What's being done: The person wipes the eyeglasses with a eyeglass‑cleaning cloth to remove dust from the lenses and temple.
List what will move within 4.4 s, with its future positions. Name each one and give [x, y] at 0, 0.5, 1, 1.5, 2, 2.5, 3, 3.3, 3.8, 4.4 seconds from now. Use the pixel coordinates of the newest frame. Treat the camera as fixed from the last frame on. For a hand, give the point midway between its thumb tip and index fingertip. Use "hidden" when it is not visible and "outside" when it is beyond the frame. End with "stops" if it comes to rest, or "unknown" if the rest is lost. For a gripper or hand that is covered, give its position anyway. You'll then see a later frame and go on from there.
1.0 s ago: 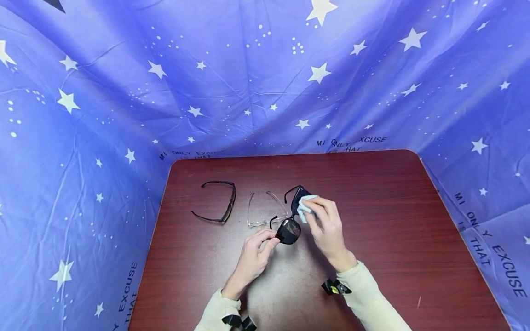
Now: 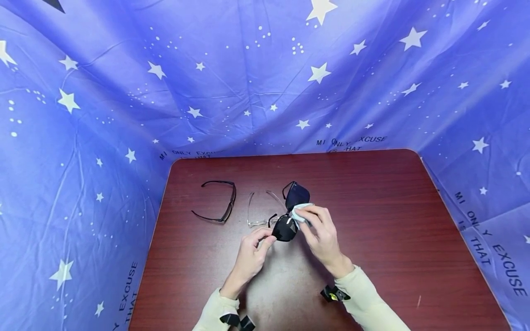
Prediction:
light blue cleaning cloth: [299, 212] [312, 204] [301, 215] [311, 206] [301, 219] [298, 218] [281, 228] [284, 232] [278, 226] [281, 234]
right hand: [305, 215] [318, 202] [306, 213] [317, 202] [306, 217] [303, 216] [284, 224] [286, 228] [283, 221] [281, 229]

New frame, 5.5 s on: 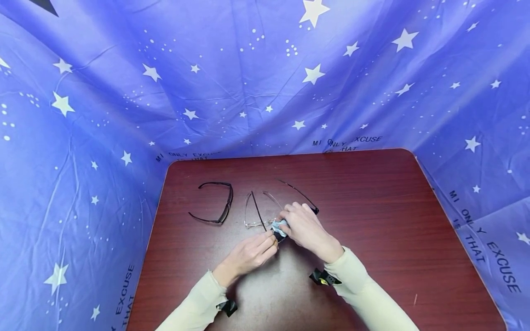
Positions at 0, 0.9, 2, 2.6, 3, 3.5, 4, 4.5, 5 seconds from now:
light blue cleaning cloth: [279, 228] [277, 227] [280, 230] [288, 211] [298, 217] [295, 221] [302, 217] [294, 221] [294, 221]
right hand: [286, 225] [287, 224] [290, 226] [297, 209] [307, 212] [303, 215] [310, 212] [301, 215] [306, 218]

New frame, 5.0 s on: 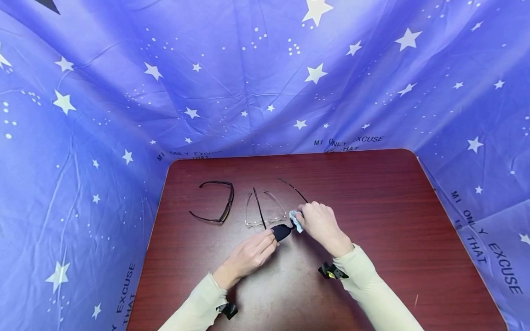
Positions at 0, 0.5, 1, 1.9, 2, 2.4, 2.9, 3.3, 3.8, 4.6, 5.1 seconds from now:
black sunglasses with dark lenses: [292, 225] [292, 226] [292, 226] [284, 216] [284, 217] [283, 211] [275, 201] [275, 205] stops
light blue cleaning cloth: [296, 221] [301, 218] [296, 223] [298, 209] [300, 211] [313, 217] [290, 222] [288, 221] [284, 219] [284, 224] [287, 220]
left hand: [282, 245] [283, 245] [281, 246] [276, 236] [275, 235] [270, 230] [268, 223] stops
right hand: [307, 218] [313, 216] [308, 221] [305, 206] [310, 210] [324, 214] [300, 220] [293, 217] [292, 216] [287, 220] [294, 218]

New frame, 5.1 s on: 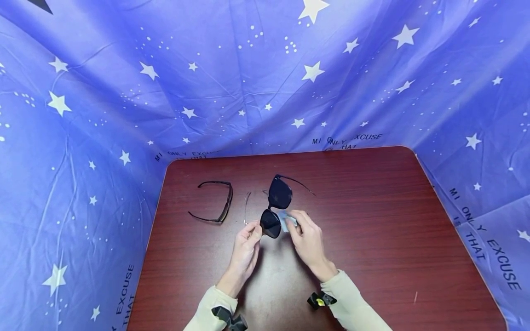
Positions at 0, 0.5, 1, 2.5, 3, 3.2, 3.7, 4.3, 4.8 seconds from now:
black sunglasses with dark lenses: [273, 208] [270, 208] [265, 203] [263, 203] [258, 204] [261, 206] [272, 212] [280, 219] [274, 217]
light blue cleaning cloth: [286, 220] [286, 221] [284, 224] [275, 232] [290, 226] [284, 229] [288, 211] [302, 202] [299, 212]
left hand: [270, 225] [267, 225] [267, 225] [266, 230] [262, 232] [265, 232] [273, 238] [276, 244] [274, 244]
right hand: [293, 217] [294, 219] [291, 224] [283, 229] [298, 223] [291, 226] [297, 206] [305, 199] [309, 207]

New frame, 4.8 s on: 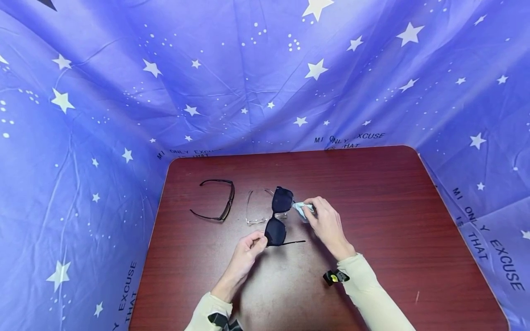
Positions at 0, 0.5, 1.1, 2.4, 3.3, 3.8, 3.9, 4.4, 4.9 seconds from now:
black sunglasses with dark lenses: [277, 215] [285, 220] [275, 216] [281, 221] [284, 219] [289, 219] [290, 218] [300, 206] [320, 196]
light blue cleaning cloth: [301, 211] [304, 201] [303, 211] [300, 218] [302, 214] [306, 208] [308, 207] [317, 219] [322, 236]
left hand: [276, 242] [283, 248] [275, 243] [279, 248] [281, 246] [286, 244] [287, 244] [294, 231] [308, 207]
right hand: [311, 206] [308, 199] [313, 207] [307, 211] [308, 207] [312, 203] [314, 202] [329, 216] [335, 232]

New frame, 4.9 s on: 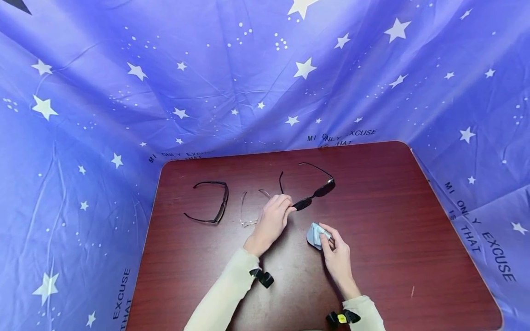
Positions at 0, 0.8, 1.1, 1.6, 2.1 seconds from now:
black sunglasses with dark lenses: [312, 196] [311, 201] [308, 203] stops
light blue cleaning cloth: [316, 235] [315, 242] [316, 238] [310, 223] [310, 224]
left hand: [301, 207] [301, 205] [299, 204] [295, 212] [273, 228]
right hand: [328, 231] [326, 237] [325, 233] [320, 219] [308, 232]

